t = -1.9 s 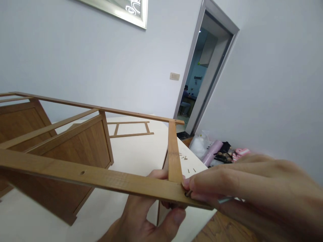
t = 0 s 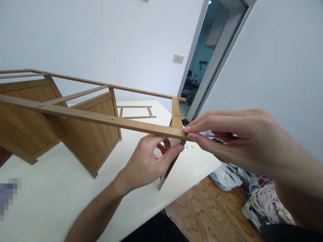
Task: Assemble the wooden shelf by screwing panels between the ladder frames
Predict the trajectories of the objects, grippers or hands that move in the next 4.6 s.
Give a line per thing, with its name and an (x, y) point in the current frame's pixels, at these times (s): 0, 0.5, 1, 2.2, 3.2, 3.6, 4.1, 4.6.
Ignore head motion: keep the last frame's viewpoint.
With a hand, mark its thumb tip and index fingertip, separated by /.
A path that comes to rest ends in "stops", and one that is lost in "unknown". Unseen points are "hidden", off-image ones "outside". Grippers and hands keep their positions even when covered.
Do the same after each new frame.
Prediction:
silver hex key: (208, 135) (208, 136) (210, 136) hidden (215, 183) (198, 124) (192, 125) (190, 127)
left hand: (180, 145)/(180, 146) (182, 145)/(181, 145) (181, 145)/(184, 141) (179, 167)/(181, 154) (189, 195)/(205, 194) (186, 141)/(184, 129) (185, 137)/(188, 130) (184, 133)/(188, 130)
right hand: (193, 135)/(190, 140) (196, 136)/(189, 140) (195, 136)/(188, 139) (207, 150)/(216, 152) (223, 180)/(215, 162) (204, 122)/(197, 126) (199, 122)/(193, 128) (199, 124)/(192, 131)

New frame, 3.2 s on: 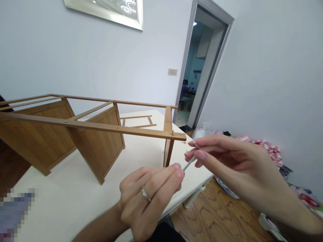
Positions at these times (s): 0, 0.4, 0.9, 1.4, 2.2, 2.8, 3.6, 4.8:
silver hex key: (189, 163) (179, 125) (175, 126) (174, 128) hidden hidden (174, 130) (175, 129)
left hand: (175, 176)/(183, 171) (172, 138)/(169, 129) (172, 136)/(174, 130) (171, 133)/(174, 130) (171, 131)/(176, 132) (170, 131)/(176, 129) (170, 132)/(175, 131) (171, 133)/(174, 133)
right hand: (191, 158)/(189, 148) (182, 123)/(179, 126) (179, 123)/(176, 128) (179, 124)/(176, 130) unknown

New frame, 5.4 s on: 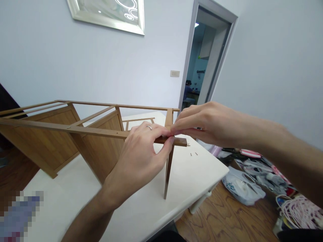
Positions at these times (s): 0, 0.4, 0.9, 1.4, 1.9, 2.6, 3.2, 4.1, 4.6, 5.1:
silver hex key: (176, 134) (177, 133) (179, 132) (181, 138) (181, 134) (178, 141) (156, 130) (172, 132) (183, 146) (168, 141)
left hand: (172, 138)/(175, 137) (175, 136)/(176, 135) (171, 135)/(174, 136) (166, 156)/(164, 150) (153, 150)/(153, 158) (172, 152)/(164, 138) stops
right hand: (179, 131)/(174, 141) (176, 129)/(175, 130) (195, 139)/(183, 139) (194, 149)/(180, 145) (191, 149)/(179, 143) (189, 139)/(165, 140) (164, 137)/(157, 134) (172, 134)/(172, 135) (167, 141)/(175, 144) (169, 142)/(171, 141)

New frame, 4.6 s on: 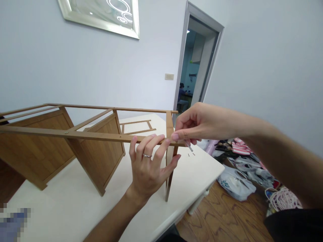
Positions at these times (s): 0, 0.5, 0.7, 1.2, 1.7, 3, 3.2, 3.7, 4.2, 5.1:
silver hex key: (189, 147) (173, 142) (165, 135) (177, 134) (178, 134) (178, 146) (171, 144) (160, 130) (176, 132) (184, 134)
right hand: (174, 142)/(180, 145) (175, 143)/(175, 142) (170, 138)/(178, 140) (172, 133)/(175, 136) (180, 134)/(174, 133) (181, 149)/(174, 144) (172, 146)/(171, 142) (164, 131)/(156, 132) (165, 125)/(167, 127) (191, 135)/(200, 140)

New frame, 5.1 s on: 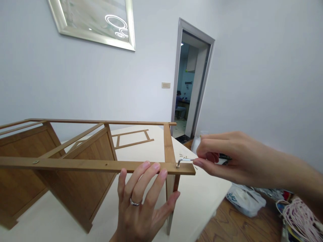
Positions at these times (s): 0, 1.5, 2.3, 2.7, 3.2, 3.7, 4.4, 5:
silver hex key: (186, 160) (180, 177) (177, 163) (176, 155) (185, 160) (187, 166) (179, 160) (174, 156)
right hand: (195, 163)/(208, 169) (171, 213)/(185, 189) (154, 152)/(154, 155) (163, 150)/(168, 152) (193, 160)/(210, 165) (205, 183)/(208, 190) (156, 177)/(165, 175) (153, 152)/(162, 153)

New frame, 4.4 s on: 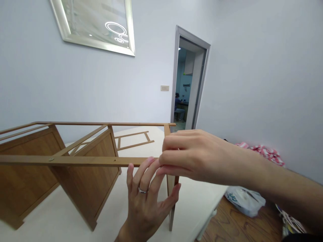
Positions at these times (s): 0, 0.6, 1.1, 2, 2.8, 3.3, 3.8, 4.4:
silver hex key: (179, 154) (175, 151) (183, 152) (184, 168) (176, 155) (177, 153) (181, 153) (183, 157)
right hand: (160, 167)/(167, 166) (156, 148)/(163, 150) (189, 149)/(192, 154) (188, 184)/(190, 177) (157, 149)/(158, 151) (162, 144)/(169, 149) (185, 148)/(187, 152) (188, 156)/(210, 168)

